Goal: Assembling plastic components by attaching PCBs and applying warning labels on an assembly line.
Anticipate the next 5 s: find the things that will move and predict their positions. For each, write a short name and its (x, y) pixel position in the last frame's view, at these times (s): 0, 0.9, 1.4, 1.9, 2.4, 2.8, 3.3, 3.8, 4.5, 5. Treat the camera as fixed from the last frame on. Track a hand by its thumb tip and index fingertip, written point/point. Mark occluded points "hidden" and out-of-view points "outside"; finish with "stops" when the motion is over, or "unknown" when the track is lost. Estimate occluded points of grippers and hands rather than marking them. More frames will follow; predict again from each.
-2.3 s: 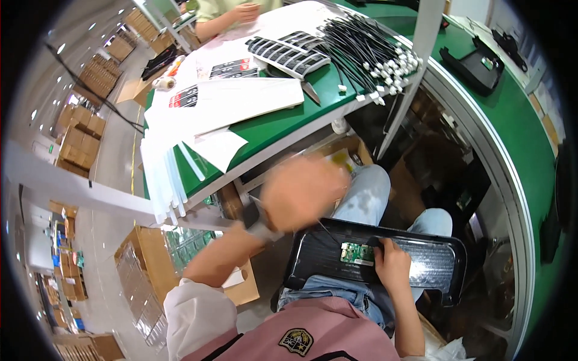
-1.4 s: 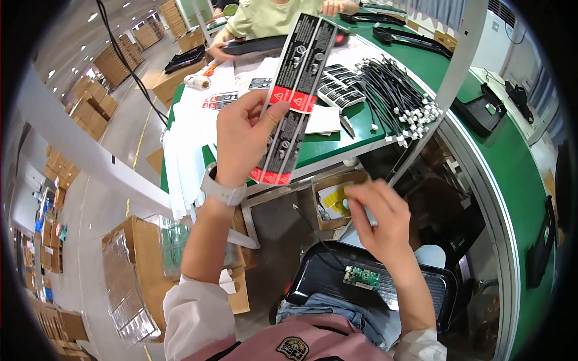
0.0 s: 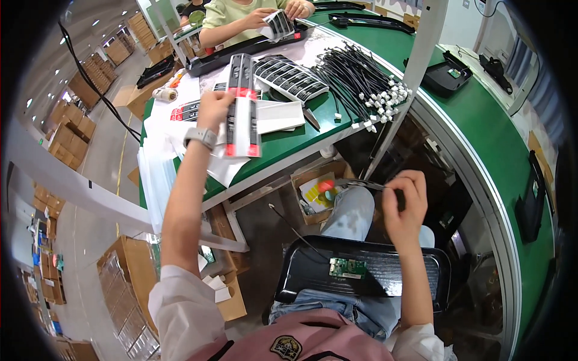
black plastic panel with circuit board: (363, 273) (389, 257) (377, 248) (367, 253) (364, 253) (364, 255) (369, 257) (375, 266) (475, 227) (537, 214)
red and black warning label: (352, 184) (398, 254) (352, 247) (342, 252) (344, 253) (341, 251) (342, 251) (345, 250) hidden hidden
left hand: (237, 93)/(235, 105) (330, 225)/(336, 221) (327, 235)/(322, 235) (321, 238)/(311, 239) (320, 240)/(310, 240) (320, 237)/(301, 235) (319, 236)/(299, 236) (320, 234)/(302, 236) (291, 210)/(285, 208) (332, 238)/(332, 236)
right hand: (387, 193)/(390, 188) (410, 280)/(425, 260) (380, 257)/(381, 258) (370, 258)/(372, 263) (369, 259)/(372, 264) (368, 257)/(372, 262) (373, 256)/(383, 261) (340, 270)/(330, 256) (491, 307)/(499, 298) (540, 232)/(545, 227)

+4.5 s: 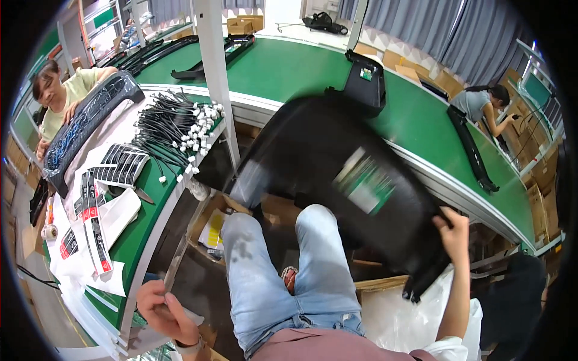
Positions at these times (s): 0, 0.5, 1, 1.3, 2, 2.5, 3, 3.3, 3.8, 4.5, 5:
black plastic panel with circuit board: (348, 185) (419, 115) (386, 111) stops
black plastic panel with circuit board: (363, 83) (363, 83) (357, 74) (379, 82) (275, 286) stops
black cable with white connectors: hidden hidden hidden hidden hidden hidden (161, 181) (170, 205) (159, 204) (135, 202) (156, 262)
left hand: (173, 290)/(166, 293) (233, 280)/(231, 279) (236, 285)/(234, 283) (233, 265)/(232, 262) (218, 287)/(221, 277) (200, 280)/(202, 277) (156, 194)/(170, 188) (151, 160)/(165, 162) (143, 145)/(143, 163) (157, 199)/(168, 216) (240, 255)/(243, 241)
right hand: (432, 221)/(434, 208) (437, 121)/(439, 114) (373, 100)/(371, 102) (407, 130)/(402, 118) (276, 192)/(269, 191) (191, 107)/(194, 106) (190, 151)/(193, 152) (224, 217)/(225, 214) (161, 134)/(154, 113) (169, 180)/(166, 179) (252, 249)/(261, 246)

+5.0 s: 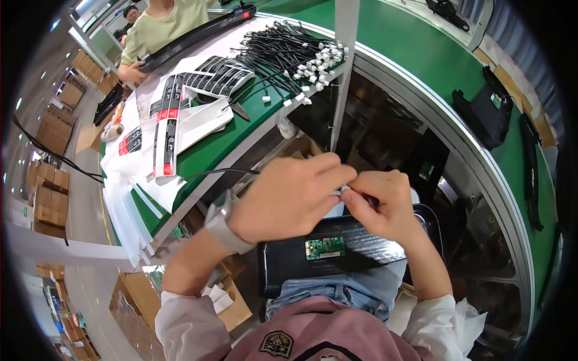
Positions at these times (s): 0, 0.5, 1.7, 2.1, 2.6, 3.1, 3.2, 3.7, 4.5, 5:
black plastic panel with circuit board: (348, 247) (344, 242) (342, 242) (342, 245) (342, 245) (342, 245) (342, 245) (342, 245) (355, 235) (337, 252)
sheet of red and black warning labels: (168, 121) (168, 121) (168, 121) (159, 120) (248, 146) (268, 155) (268, 156) (178, 104) (168, 109) (168, 109)
red and black warning label: hidden hidden hidden hidden (252, 206) (270, 208) (269, 210) (317, 153) (374, 203) (307, 255)
black cable with white connectors: (248, 171) (255, 233) (250, 234) (250, 234) (250, 234) (250, 234) (250, 234) (250, 234) hidden hidden
left hand: (330, 200)/(339, 186) (296, 243)/(296, 239) (188, 138)/(170, 130) (163, 123)/(160, 121) (251, 162)/(251, 136) (271, 170)/(271, 142) (268, 166)/(271, 141) (178, 106)/(173, 97) (283, 217)/(288, 215) (273, 247)/(278, 248)
right hand: (344, 198)/(355, 199) (343, 242)/(347, 240) (344, 238)/(348, 227) (322, 217)/(322, 206) (283, 160)/(274, 141) (292, 172)/(289, 159) (290, 172)/(286, 159) (352, 168)/(358, 155) (394, 244)/(405, 216) (343, 257)/(345, 255)

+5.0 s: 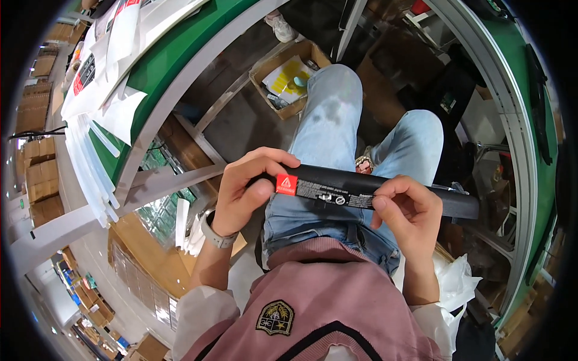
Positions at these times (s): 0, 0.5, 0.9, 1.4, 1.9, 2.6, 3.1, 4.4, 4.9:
black plastic panel with circuit board: (361, 190) (353, 190) (350, 190) (347, 189) (349, 189) (361, 179) (348, 105) hidden (522, 56)
black plastic panel with circuit board: (539, 104) (539, 104) (539, 104) (539, 104) (539, 104) (539, 104) hidden (513, 102) (360, 151)
red and black warning label: (325, 193) (316, 192) (316, 193) (310, 193) (310, 194) (298, 173) hidden hidden hidden
left hand: (276, 183)/(281, 180) (280, 181)/(268, 190) (278, 182)/(264, 191) (279, 184)/(249, 187) (279, 184)/(249, 186) (266, 180)/(269, 151) (206, 161)/(210, 152) (415, 95)/(451, 67) (312, 125)/(323, 116)
right hand: (373, 201)/(376, 198) (355, 194)/(363, 195) (352, 195)/(361, 195) (350, 195)/(359, 196) (348, 197)/(363, 198) (467, 156)/(471, 134) (534, 78)/(542, 91) (412, 260)/(421, 242) outside

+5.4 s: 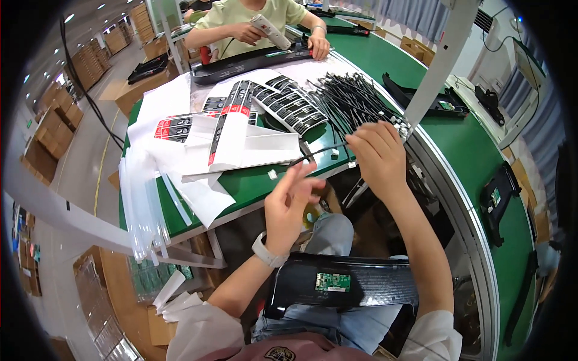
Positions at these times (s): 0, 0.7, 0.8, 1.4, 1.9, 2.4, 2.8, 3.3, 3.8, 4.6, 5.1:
sheet of red and black warning labels: (233, 119) (233, 119) (233, 119) (233, 119) (233, 119) (233, 119) (233, 119) (236, 116) (342, 196) (331, 205) (250, 117)
red and black warning label: hidden hidden hidden hidden hidden hidden hidden (226, 141) (319, 217) (313, 245) (355, 190)
black cable with white connectors: (316, 153) (295, 272) (294, 273) (267, 281) (266, 269) (273, 251) (274, 257) (276, 267) stops
left hand: (305, 180)/(312, 166) (328, 278)/(344, 268) (327, 283)/(343, 274) (318, 296)/(325, 290) (311, 281)/(312, 278) (319, 284)/(322, 279) (324, 254)/(330, 244) (243, 119)/(241, 113) (328, 227)/(335, 197) (334, 213)/(337, 198) (235, 105)/(234, 115)
right hand: (357, 147)/(354, 140) (349, 279)/(349, 286) (342, 281)/(342, 289) (320, 295)/(325, 298) (346, 281)/(356, 274) (343, 285)/(354, 274) (350, 286)/(358, 276) (343, 253)/(344, 244) (342, 206)/(352, 197) (341, 203)/(347, 194) (389, 211)/(393, 210)

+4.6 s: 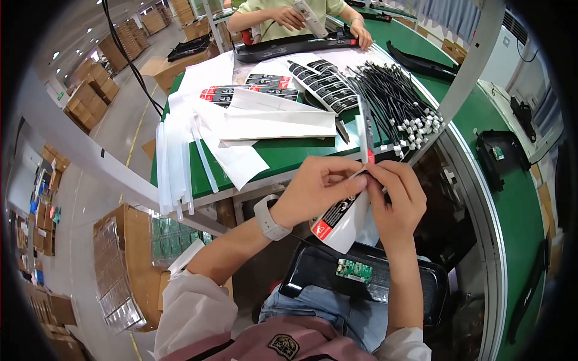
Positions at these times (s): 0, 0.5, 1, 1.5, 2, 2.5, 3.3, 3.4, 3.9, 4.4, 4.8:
black plastic panel with circuit board: (366, 276) (366, 276) (368, 278) (382, 277) (373, 272) (366, 275) (366, 277) (366, 277) (367, 281) (381, 275) (517, 250)
sheet of red and black warning labels: (358, 179) (288, 93) (292, 103) stops
red and black warning label: (336, 214) (382, 169) (409, 239) (394, 299) (350, 258) (343, 265) (340, 265) (340, 266) (338, 266) (346, 256) hidden
left hand: (360, 184)/(364, 172) (275, 80)/(273, 89) (351, 231)/(346, 215) (337, 244)/(343, 242) (330, 248)/(324, 247) (325, 252)/(315, 251) (321, 254)/(302, 249) (321, 255)/(302, 249) (320, 252)/(301, 248) (328, 241)/(317, 237) outside
right hand: (368, 176)/(374, 165) (413, 194)/(417, 194) (413, 268)/(418, 243) (414, 308)/(426, 297) (375, 273)/(378, 276) (365, 276)/(372, 281) (364, 276)/(371, 281) (363, 277)/(370, 281) (348, 281)/(361, 260) (433, 313)/(437, 296) (501, 310)/(503, 307)

